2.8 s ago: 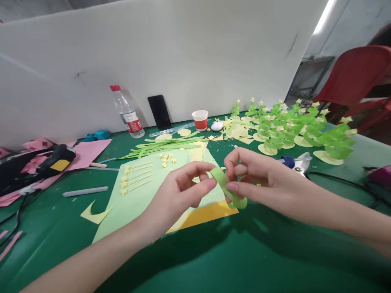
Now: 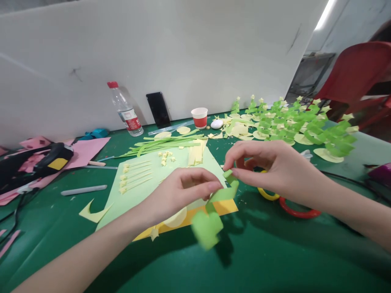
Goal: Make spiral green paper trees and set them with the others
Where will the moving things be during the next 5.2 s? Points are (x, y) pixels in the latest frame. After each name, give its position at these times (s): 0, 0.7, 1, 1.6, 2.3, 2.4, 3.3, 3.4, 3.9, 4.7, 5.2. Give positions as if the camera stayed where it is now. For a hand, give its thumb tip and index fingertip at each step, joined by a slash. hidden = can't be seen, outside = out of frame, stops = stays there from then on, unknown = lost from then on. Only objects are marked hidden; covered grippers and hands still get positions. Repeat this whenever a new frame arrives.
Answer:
curled green paper strip: (214, 212) (224, 202) (214, 201) (213, 209) (238, 192) (233, 205) (192, 162) (189, 173) (219, 181) (230, 141) (227, 121)
left hand: (221, 186)/(219, 198) (230, 199)/(230, 198) (212, 187)/(204, 187) (204, 181)/(202, 189) (223, 193)/(217, 174) (223, 184)/(222, 181) (196, 161)/(201, 175) (199, 162)/(200, 177) (213, 182)/(217, 187) (180, 149)/(178, 160) (162, 140)/(168, 136)
right hand: (229, 172)/(228, 178) (226, 179)/(228, 188) (219, 190)/(223, 201) (216, 185)/(217, 187) (221, 181)/(225, 180) (225, 174)/(227, 177) (282, 124)/(286, 119) (259, 131)/(252, 129) (223, 182)/(231, 190) (286, 137)/(279, 145) (304, 102)/(301, 93)

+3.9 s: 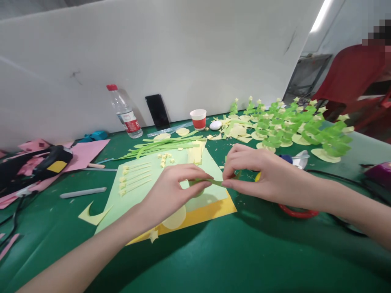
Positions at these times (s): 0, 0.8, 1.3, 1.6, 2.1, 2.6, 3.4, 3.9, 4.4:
curled green paper strip: (217, 182) (228, 143) (225, 123) (231, 127) (305, 176) (260, 183) (219, 187) (235, 199) (224, 206)
left hand: (211, 184)/(216, 188) (179, 151)/(177, 162) (161, 142)/(167, 138) (159, 150)/(164, 138) (170, 152)/(172, 141) (202, 183)/(211, 164) (224, 190)/(222, 157) (218, 176)/(239, 174) (223, 190)/(224, 186)
right hand: (221, 184)/(229, 191) (281, 139)/(275, 147) (298, 104)/(295, 96) unknown

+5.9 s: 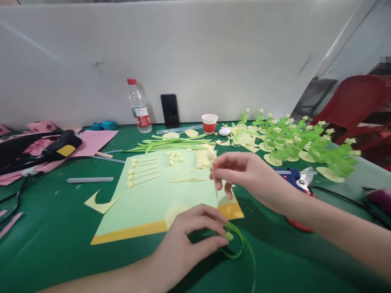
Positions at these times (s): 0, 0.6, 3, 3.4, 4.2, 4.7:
curled green paper strip: (243, 244) (265, 246) (236, 230) stops
toothpick with yellow paper star: (215, 179) (247, 206) (222, 193) stops
left hand: (228, 239)/(232, 245) (248, 221)/(250, 225) (237, 217)/(239, 212) (238, 217)/(240, 212) (237, 216)/(240, 210) (236, 213)/(238, 208)
right hand: (207, 172)/(211, 179) (239, 209)/(246, 210) unknown

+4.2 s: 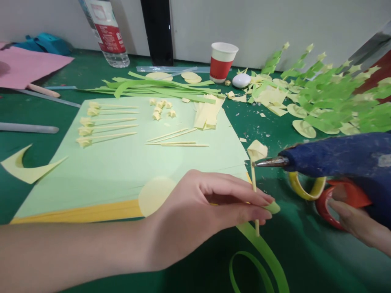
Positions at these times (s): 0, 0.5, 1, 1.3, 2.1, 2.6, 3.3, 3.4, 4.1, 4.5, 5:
curled green paper strip: (264, 251) (264, 249) (273, 256) (289, 265) hidden hidden hidden hidden hidden hidden hidden
blue hot glue gun: hidden hidden (353, 146) (327, 153) hidden hidden hidden hidden hidden hidden hidden
left hand: (261, 217)/(282, 217) (261, 211)/(280, 212) (267, 209)/(288, 216) (274, 216)/(294, 220) unknown

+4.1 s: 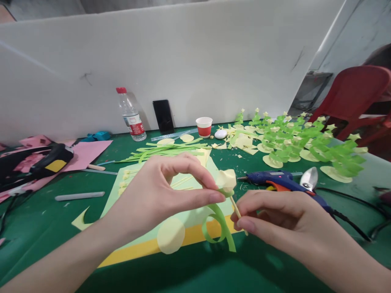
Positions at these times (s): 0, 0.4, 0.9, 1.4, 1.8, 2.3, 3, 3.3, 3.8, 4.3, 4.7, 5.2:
curled green paper strip: (220, 220) (216, 218) (223, 217) (222, 215) (222, 217) (241, 189) (257, 167) (258, 169) (260, 171) (260, 172) (259, 170) (230, 183)
toothpick with yellow paper star: (233, 203) (233, 203) (232, 203) (231, 204) (230, 204) (238, 189) (237, 187) (236, 188) (238, 191) (238, 190) (237, 188) (257, 172)
left hand: (220, 197)/(215, 194) (217, 196)/(210, 195) (218, 191)/(207, 192) (221, 189)/(205, 192) (222, 190)/(209, 191) (212, 177)/(209, 158) (215, 195)/(237, 198) (212, 199)/(240, 196) (215, 203)/(247, 199) (217, 199)/(244, 203) (219, 200)/(238, 217) (222, 186)/(225, 200)
right hand: (230, 218)/(229, 230) (231, 222)/(232, 233) (229, 224)/(231, 232) (229, 225)/(232, 234) (229, 226)/(231, 238) (230, 220)/(239, 218) (237, 208)/(243, 217) (236, 208)/(244, 221) (237, 209)/(245, 226) (237, 208)/(244, 224) (236, 207)/(242, 220) (245, 196)/(251, 207)

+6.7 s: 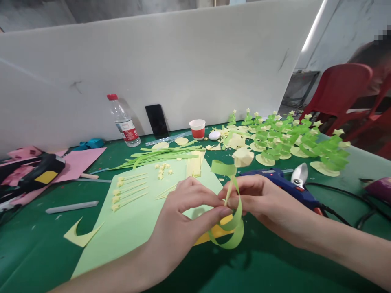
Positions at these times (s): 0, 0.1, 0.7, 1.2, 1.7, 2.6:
curled green paper strip: (235, 208) (236, 210) (222, 195) (218, 196) (217, 202) (214, 207)
toothpick with yellow paper star: (232, 179) (231, 179) (227, 173) (224, 179) (222, 184) (219, 183)
left hand: (228, 206)/(229, 219) (226, 205)/(226, 215) (218, 194)/(214, 205) (218, 193)/(215, 198) (224, 202)/(225, 204) (221, 199)/(222, 208)
right hand: (224, 210)/(222, 206) (224, 209)/(223, 206) (221, 208)/(223, 205) (218, 212)/(223, 212) (219, 217)/(226, 224) (214, 221)/(222, 228)

